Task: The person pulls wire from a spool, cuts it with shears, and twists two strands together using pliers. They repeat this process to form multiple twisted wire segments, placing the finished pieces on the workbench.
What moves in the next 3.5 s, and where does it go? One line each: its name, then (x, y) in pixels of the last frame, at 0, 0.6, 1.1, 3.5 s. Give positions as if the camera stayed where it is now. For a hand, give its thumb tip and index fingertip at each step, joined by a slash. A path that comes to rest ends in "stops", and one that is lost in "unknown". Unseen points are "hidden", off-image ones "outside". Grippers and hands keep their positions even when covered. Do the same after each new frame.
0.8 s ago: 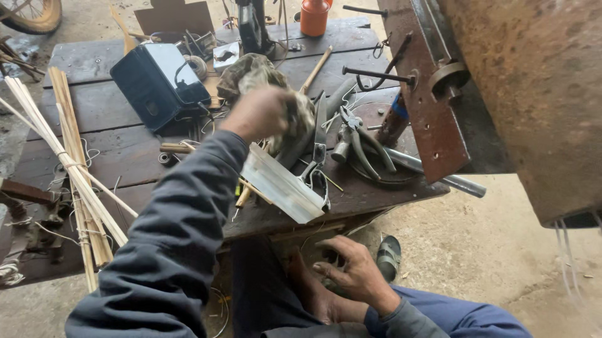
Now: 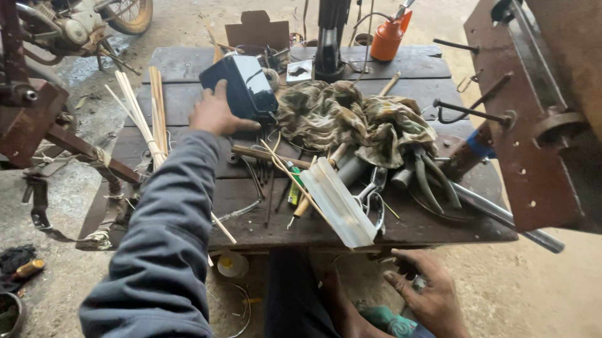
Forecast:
dark blue box: (240, 86) (243, 72) (238, 77) (219, 75)
left hand: (259, 125)/(220, 75) (269, 80)/(243, 63) (255, 81)/(242, 79) (243, 80)/(248, 78)
right hand: (386, 276)/(393, 250) (358, 283)/(360, 263) (348, 289)/(350, 272) (335, 307)/(334, 295)

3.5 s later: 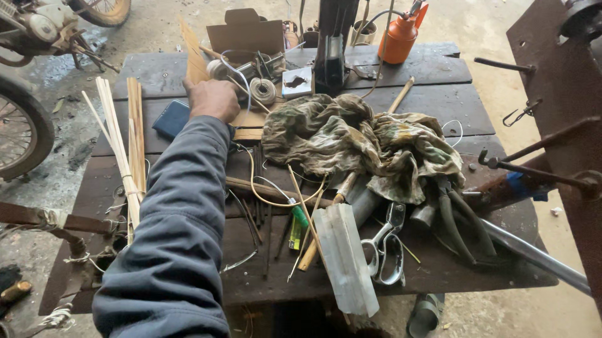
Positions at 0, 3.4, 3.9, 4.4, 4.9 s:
left hand: (231, 100)/(236, 96) (212, 83)/(196, 44) (230, 70)/(228, 60) (220, 64)/(212, 50) outside

